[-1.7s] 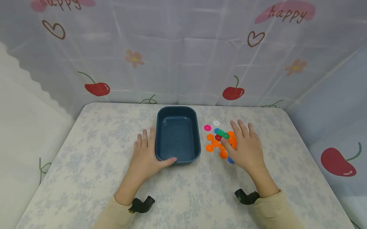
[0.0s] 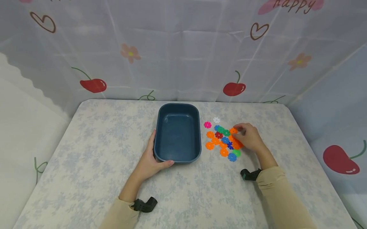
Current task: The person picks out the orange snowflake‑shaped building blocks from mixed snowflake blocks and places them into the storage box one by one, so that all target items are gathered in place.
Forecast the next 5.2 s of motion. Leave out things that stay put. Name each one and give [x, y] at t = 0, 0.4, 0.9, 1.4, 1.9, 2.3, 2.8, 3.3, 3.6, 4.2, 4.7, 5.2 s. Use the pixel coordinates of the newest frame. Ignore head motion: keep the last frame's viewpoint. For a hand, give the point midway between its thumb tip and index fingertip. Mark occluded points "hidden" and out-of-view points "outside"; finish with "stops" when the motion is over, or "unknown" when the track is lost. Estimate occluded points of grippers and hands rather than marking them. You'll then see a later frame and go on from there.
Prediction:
orange snowflake block: [233, 130] [233, 130] [235, 128] [234, 127] [215, 114] [196, 111] [177, 113] [170, 115] [171, 117] [170, 119] [169, 120] [168, 121]
right hand: [235, 132] [235, 130] [234, 128] [233, 126] [214, 115] [195, 112] [176, 113] [169, 116] [169, 118] [169, 120] stops

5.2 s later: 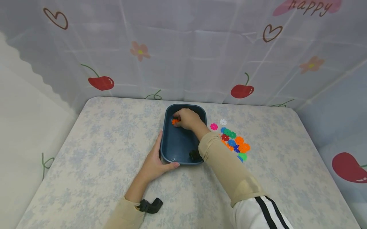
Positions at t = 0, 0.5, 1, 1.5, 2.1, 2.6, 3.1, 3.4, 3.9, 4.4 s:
right hand: [175, 121] [178, 115] [207, 110] [246, 120] [249, 144] stops

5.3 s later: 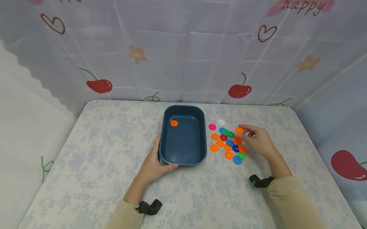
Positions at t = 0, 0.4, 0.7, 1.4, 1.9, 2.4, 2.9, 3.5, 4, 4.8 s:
orange snowflake block: [239, 131] [219, 121] [202, 119] [179, 119] [172, 126] [172, 128] [172, 130] stops
right hand: [239, 131] [219, 122] [203, 119] [179, 120] [172, 127] [173, 130] [173, 131] [174, 130] [183, 119] [237, 124]

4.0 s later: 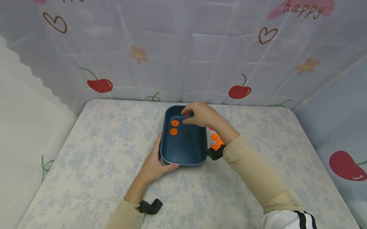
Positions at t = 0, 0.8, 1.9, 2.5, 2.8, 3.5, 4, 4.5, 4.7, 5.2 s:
orange snowflake block: [238, 140] [238, 140] [238, 139] [241, 137] [241, 137] [241, 134] [231, 127] [210, 124] [202, 126] [187, 132]
right hand: [184, 119] [237, 124] [240, 140] [241, 136] [241, 137] [239, 135] [230, 129] [209, 125] [201, 127] [186, 134]

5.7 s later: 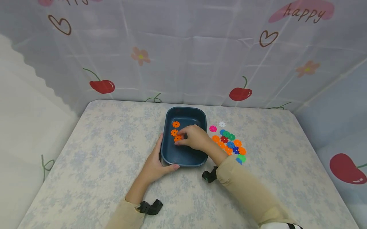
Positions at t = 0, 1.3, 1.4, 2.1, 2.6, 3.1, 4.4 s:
orange snowflake block: [178, 138] [173, 141] stops
right hand: [177, 140] [172, 143] [172, 143] [172, 142] [174, 141] [197, 129] [243, 148]

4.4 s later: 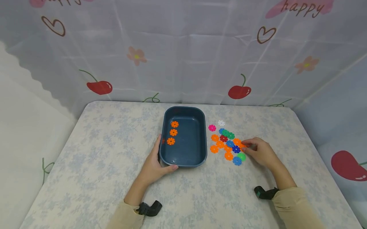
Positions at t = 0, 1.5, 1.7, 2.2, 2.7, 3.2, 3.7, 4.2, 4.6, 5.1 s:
orange snowflake block: [243, 147] [246, 149] [246, 149] [242, 143] [221, 137] [194, 138] [180, 146] [173, 149] stops
right hand: [243, 147] [243, 149] [243, 150] [239, 145] [219, 139] [193, 141] [178, 148] [171, 152] stops

